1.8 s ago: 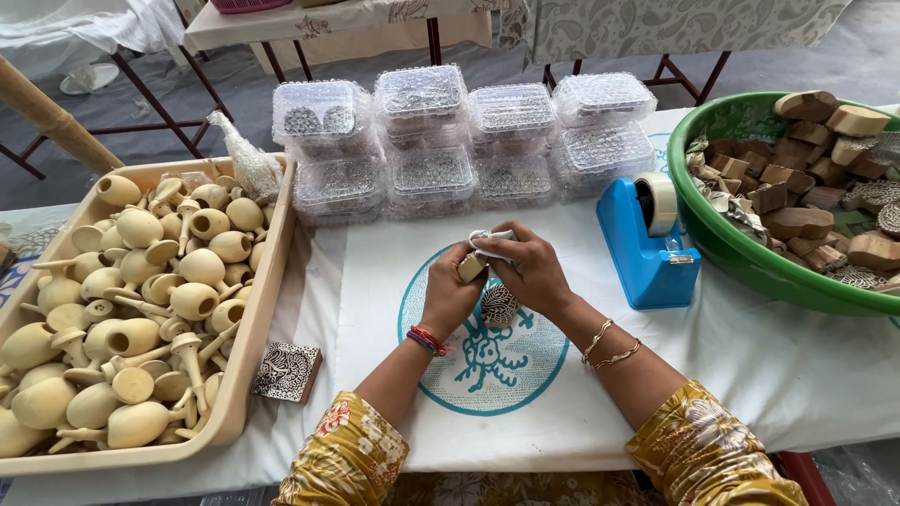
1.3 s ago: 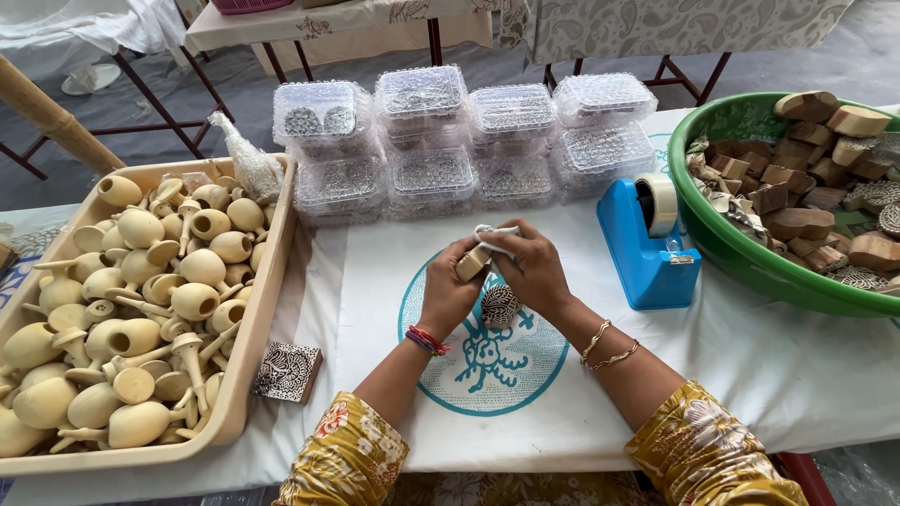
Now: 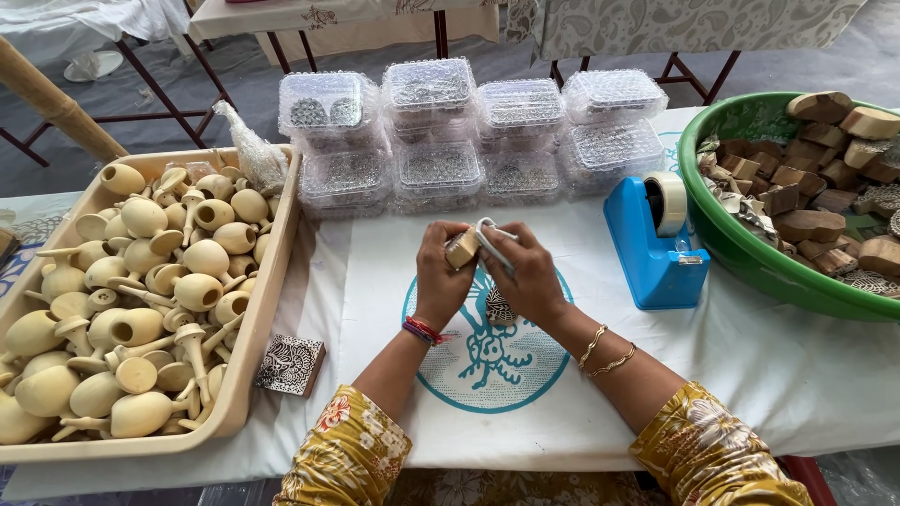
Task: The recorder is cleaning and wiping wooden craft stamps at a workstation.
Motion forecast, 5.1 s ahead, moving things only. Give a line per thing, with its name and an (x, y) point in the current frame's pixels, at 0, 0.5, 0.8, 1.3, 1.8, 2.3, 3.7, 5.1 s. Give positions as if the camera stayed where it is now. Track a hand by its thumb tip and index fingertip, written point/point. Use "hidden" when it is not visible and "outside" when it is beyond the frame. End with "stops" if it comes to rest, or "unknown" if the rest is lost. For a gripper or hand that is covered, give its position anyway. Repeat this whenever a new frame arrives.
left hand: (478, 250)/(467, 232) (475, 251)/(464, 236) (481, 256)/(474, 241) (483, 257)/(464, 209) (476, 252)/(446, 200) (480, 248)/(467, 212) (478, 251)/(472, 229) (482, 256)/(477, 236)
right hand: (483, 253)/(481, 228) (479, 264)/(465, 239) (483, 260)/(466, 238) (487, 254)/(471, 238) (486, 257)/(474, 235) (487, 264)/(478, 254) (493, 258)/(477, 231) (493, 256)/(476, 237)

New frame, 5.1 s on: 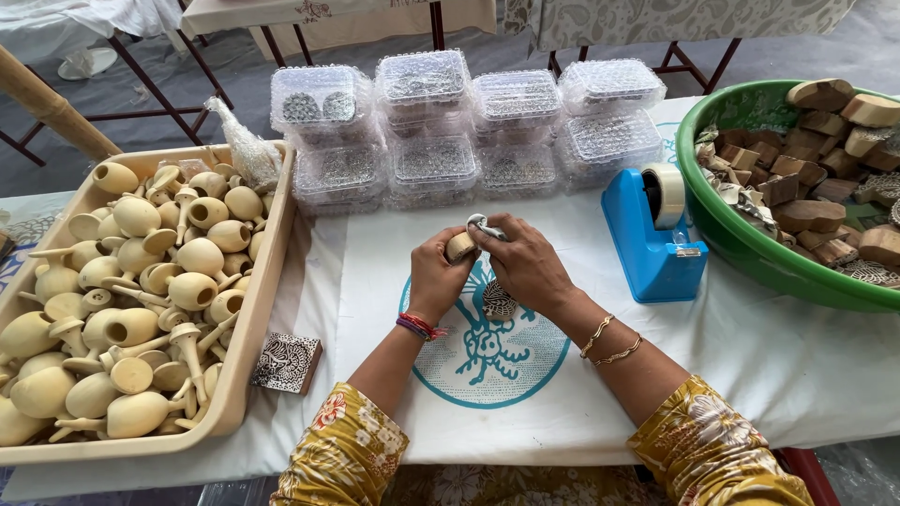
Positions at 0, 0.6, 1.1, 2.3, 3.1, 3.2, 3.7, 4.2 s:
left hand: (478, 250)/(473, 230) (475, 247)/(470, 227) (475, 248)/(467, 224) (466, 252)/(449, 196) (475, 252)/(448, 194) (472, 247)/(441, 191) (480, 252)/(452, 193) (476, 250)/(457, 197)

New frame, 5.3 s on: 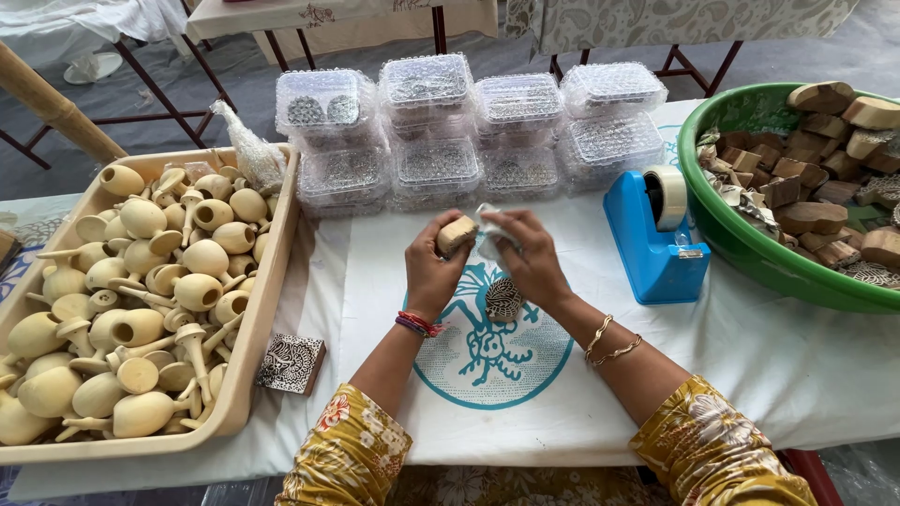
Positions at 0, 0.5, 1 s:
small wooden stamp block: (456, 235) (466, 251) (460, 253)
left hand: (473, 242)/(456, 208) (486, 257)/(478, 237) (474, 259)/(468, 241)
right hand: (494, 239)/(481, 220) (481, 259)/(474, 232) (484, 250)/(478, 225)

